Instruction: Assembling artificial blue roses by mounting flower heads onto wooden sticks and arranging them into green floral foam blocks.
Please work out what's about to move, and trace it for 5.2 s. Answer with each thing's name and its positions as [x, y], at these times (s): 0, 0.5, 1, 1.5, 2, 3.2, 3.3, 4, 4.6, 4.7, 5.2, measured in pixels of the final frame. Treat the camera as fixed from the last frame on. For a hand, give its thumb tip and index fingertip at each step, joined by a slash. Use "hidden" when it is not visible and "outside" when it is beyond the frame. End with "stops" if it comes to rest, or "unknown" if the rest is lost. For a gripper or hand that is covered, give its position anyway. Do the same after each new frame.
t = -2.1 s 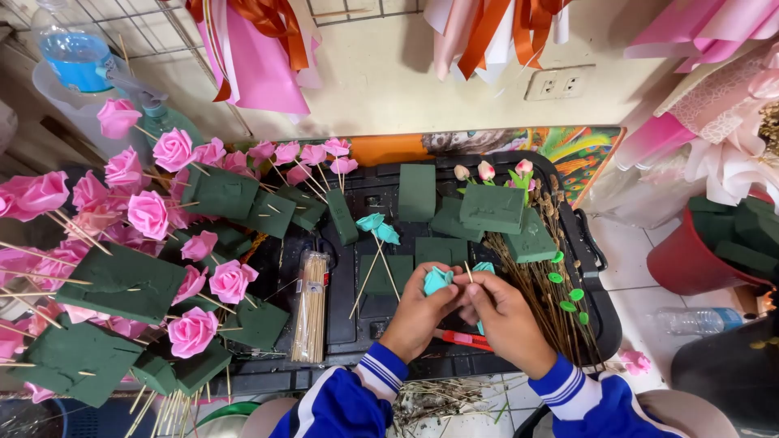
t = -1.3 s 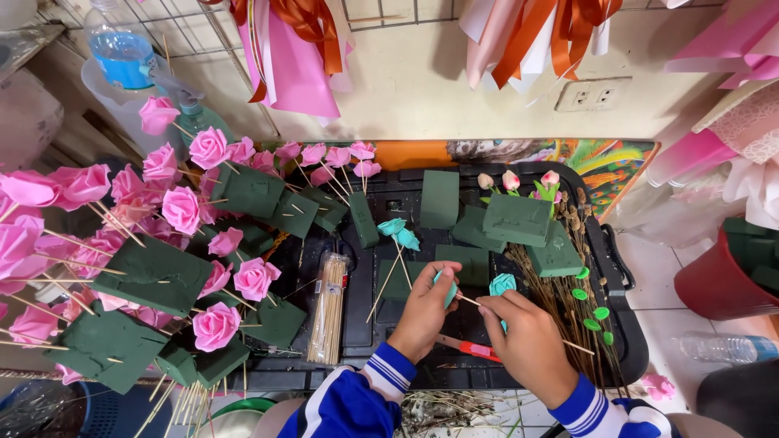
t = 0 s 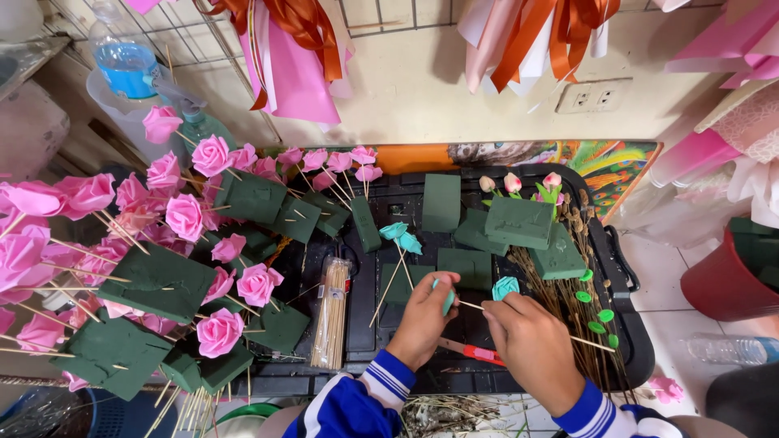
turquoise foam rose head: [444, 296] [449, 298] [451, 299] [454, 300] [452, 300] [450, 305] [449, 306] [442, 297] [450, 304] [450, 302] [461, 292]
wooden skewer: [536, 326] [538, 326] [540, 326] [541, 327] [540, 334] [531, 328] [530, 329] [520, 326] [522, 330] [523, 328] [517, 315]
left hand: [446, 276]/[458, 282] [451, 279]/[464, 286] [454, 283]/[466, 288] [461, 288]/[473, 292] [460, 290]/[473, 294] [457, 296]/[470, 301] [456, 298]/[469, 302] [446, 288]/[459, 290] [455, 298]/[465, 299] [457, 294]/[468, 296] [471, 306]/[459, 271]
right hand: [488, 315]/[484, 306] [489, 317]/[483, 307] [493, 318]/[486, 309] [492, 318]/[485, 313] [487, 322]/[485, 321] [489, 321]/[485, 326] [490, 322]/[486, 329] [486, 321]/[486, 320] [482, 323]/[481, 326] [484, 321]/[486, 327] [496, 309]/[496, 315]

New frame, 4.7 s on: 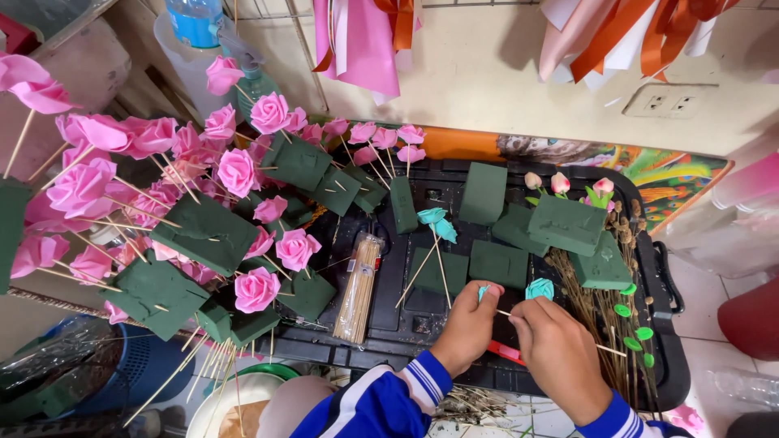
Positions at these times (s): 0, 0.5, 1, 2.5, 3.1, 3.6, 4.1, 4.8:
turquoise foam rose head: [483, 294] [505, 285] [514, 299] [538, 281] [580, 271] [526, 296] [505, 301] [513, 297]
wooden skewer: [559, 332] [564, 315] [568, 316] [582, 310] [602, 309] hidden hidden hidden
left hand: [492, 288]/[502, 291] [513, 301]/[503, 264] [499, 296]/[511, 283] [437, 254]/[499, 251] [401, 248]/[507, 241] [495, 292]/[518, 280] [496, 292]/[506, 288] [489, 282]/[505, 275]
right hand: [517, 319]/[518, 325] [535, 308]/[533, 315] [537, 311]/[528, 313] [550, 305]/[544, 306] [575, 299]/[572, 291] [530, 311]/[523, 306] [524, 315]/[513, 315] [522, 314]/[514, 310]

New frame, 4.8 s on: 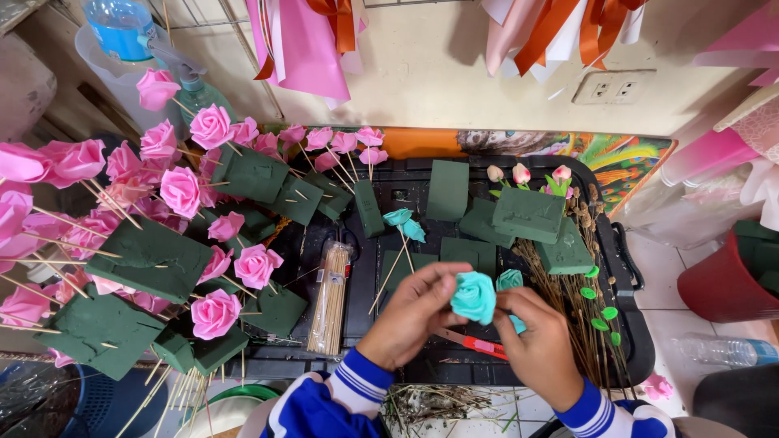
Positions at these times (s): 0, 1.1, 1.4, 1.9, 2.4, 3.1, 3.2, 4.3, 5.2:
turquoise foam rose head: [473, 297] [422, 220] [439, 229] stops
turquoise foam rose head: [509, 281] [504, 288] [497, 289] [494, 293] [498, 297] [498, 297] [498, 297] [505, 289] [461, 248]
plastic pack of wooden skewers: [330, 298] [330, 298] [335, 292] [336, 289] [408, 282] [405, 291] [391, 286] [350, 280] [350, 280]
wooden skewer: hidden [414, 263] [442, 267] stops
wooden skewer: hidden hidden hidden hidden hidden [448, 281] [466, 269] [543, 268] [559, 302]
left hand: [454, 281]/[471, 272] [400, 274]/[393, 276] [350, 261]/[343, 262] [337, 273]/[327, 273] [416, 280]/[408, 280] [395, 293]/[413, 288] [385, 284]/[398, 281] [484, 309]/[506, 290] [441, 247]/[438, 246]
right hand: [491, 309]/[482, 305] [503, 303]/[507, 269] [500, 299]/[501, 274] [489, 299]/[489, 276] [479, 278]/[472, 266] [486, 276]/[481, 275] [506, 262]/[502, 260] [537, 272]/[537, 270] [580, 280]/[571, 240]

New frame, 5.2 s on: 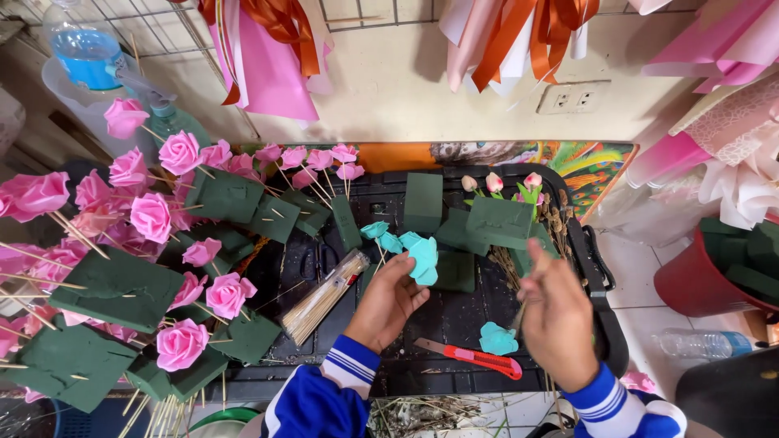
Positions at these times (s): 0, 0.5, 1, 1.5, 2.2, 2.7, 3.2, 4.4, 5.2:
turquoise foam rose head: [424, 260] [423, 265] [430, 266] [432, 266] [435, 270] [441, 273] [444, 277] stops
wooden skewer: [523, 307] [501, 311] [508, 317] [509, 318] [513, 321] [514, 326] stops
left hand: [412, 259]/[410, 258] [424, 268]/[426, 256] [432, 273]/[427, 264] [436, 276]/[431, 262] [441, 277]/[436, 269] [445, 282]/[441, 274] [449, 284]/[444, 279] [450, 286]/[445, 277] [454, 289]/[451, 281]
right hand: [542, 284]/[531, 247] [475, 299]/[465, 281] [472, 298]/[468, 289] [473, 299]/[467, 291] [476, 300]/[471, 293] [474, 302]/[470, 299] [475, 302]/[470, 298] [476, 301]/[478, 311] [477, 300]/[478, 310]

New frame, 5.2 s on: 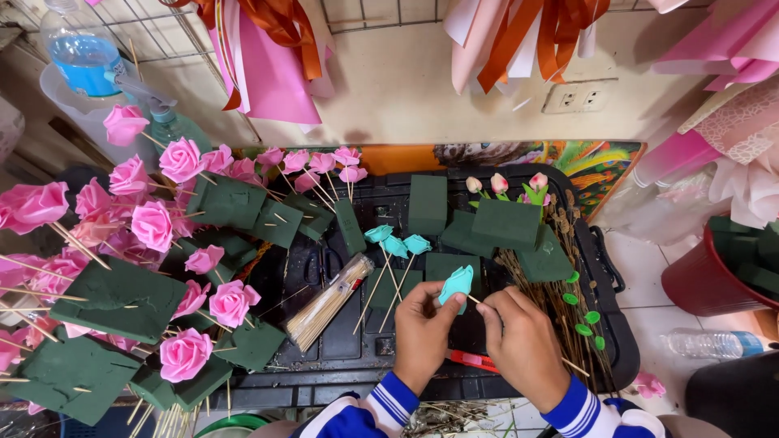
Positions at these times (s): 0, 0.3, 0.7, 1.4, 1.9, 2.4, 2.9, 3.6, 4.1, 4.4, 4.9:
turquoise foam rose head: [456, 287] [459, 288] [458, 291] [468, 257] [511, 259] [409, 214] [398, 225] stops
turquoise foam rose head: [500, 348] [500, 348] [500, 348] [500, 348] [500, 348] [500, 348] [499, 331] [493, 322] [498, 327] stops
plastic pack of wooden skewers: [329, 302] [329, 302] [329, 302] [329, 302] [329, 302] [329, 302] [329, 302] [331, 294] [366, 286] [420, 311] [431, 321]
wooden skewer: [526, 335] [522, 336] [524, 337] [505, 308] [488, 318] [399, 270] [404, 282] stops
left hand: [461, 295]/[458, 287] [464, 296]/[459, 288] [464, 298]/[460, 290] [426, 271]/[416, 250] [480, 351]/[475, 362] [393, 298]/[394, 308] [426, 301]/[420, 286] [353, 304]/[329, 280] [345, 292]/[358, 283] [402, 314]/[420, 306] [435, 327]/[432, 321]
right hand: [485, 307]/[486, 317] [487, 303]/[492, 320] [482, 307]/[490, 320] [498, 295]/[494, 300] [489, 296]/[486, 307] [520, 317]/[510, 307] [502, 339]/[495, 321] [487, 328]/[493, 292] [491, 310]/[483, 296] [479, 316]/[462, 310] [479, 316]/[464, 305]

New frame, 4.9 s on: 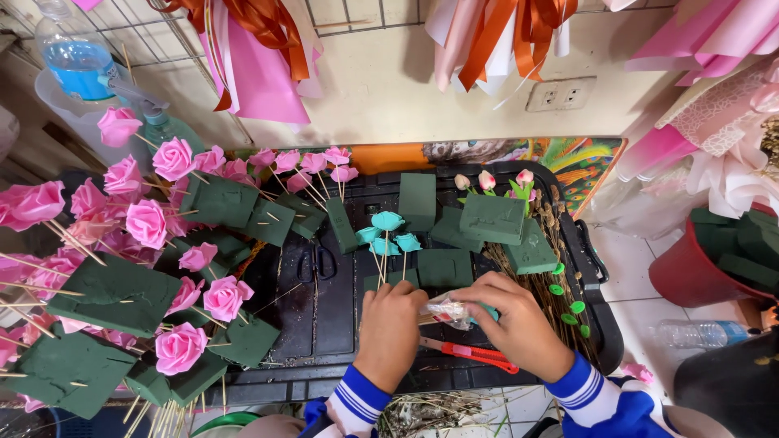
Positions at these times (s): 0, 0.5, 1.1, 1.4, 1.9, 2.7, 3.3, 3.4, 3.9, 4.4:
turquoise foam rose head: [486, 313] [486, 313] [486, 313] [482, 308] [498, 288] [441, 267] [447, 269] [448, 269] [449, 270] [453, 275]
plastic pack of wooden skewers: [420, 311] [407, 297] [341, 268] [344, 288] stops
wooden skewer: hidden [467, 284] [542, 285] [537, 284] [526, 291] [523, 305] [533, 309] stops
left hand: [425, 319]/[422, 313] [390, 296]/[410, 292] [353, 262]/[334, 245] [472, 318]/[470, 285] [487, 307]/[486, 284] [441, 281]/[418, 256] [447, 287]/[440, 267] [446, 287]/[441, 267] [445, 288]/[442, 267] [448, 293]/[449, 272]
right hand: [465, 304]/[451, 294] [492, 281]/[485, 277] [550, 280]/[549, 279] [523, 281]/[520, 279] [519, 284]/[503, 276] [490, 298]/[485, 266] [492, 296]/[483, 284] stops

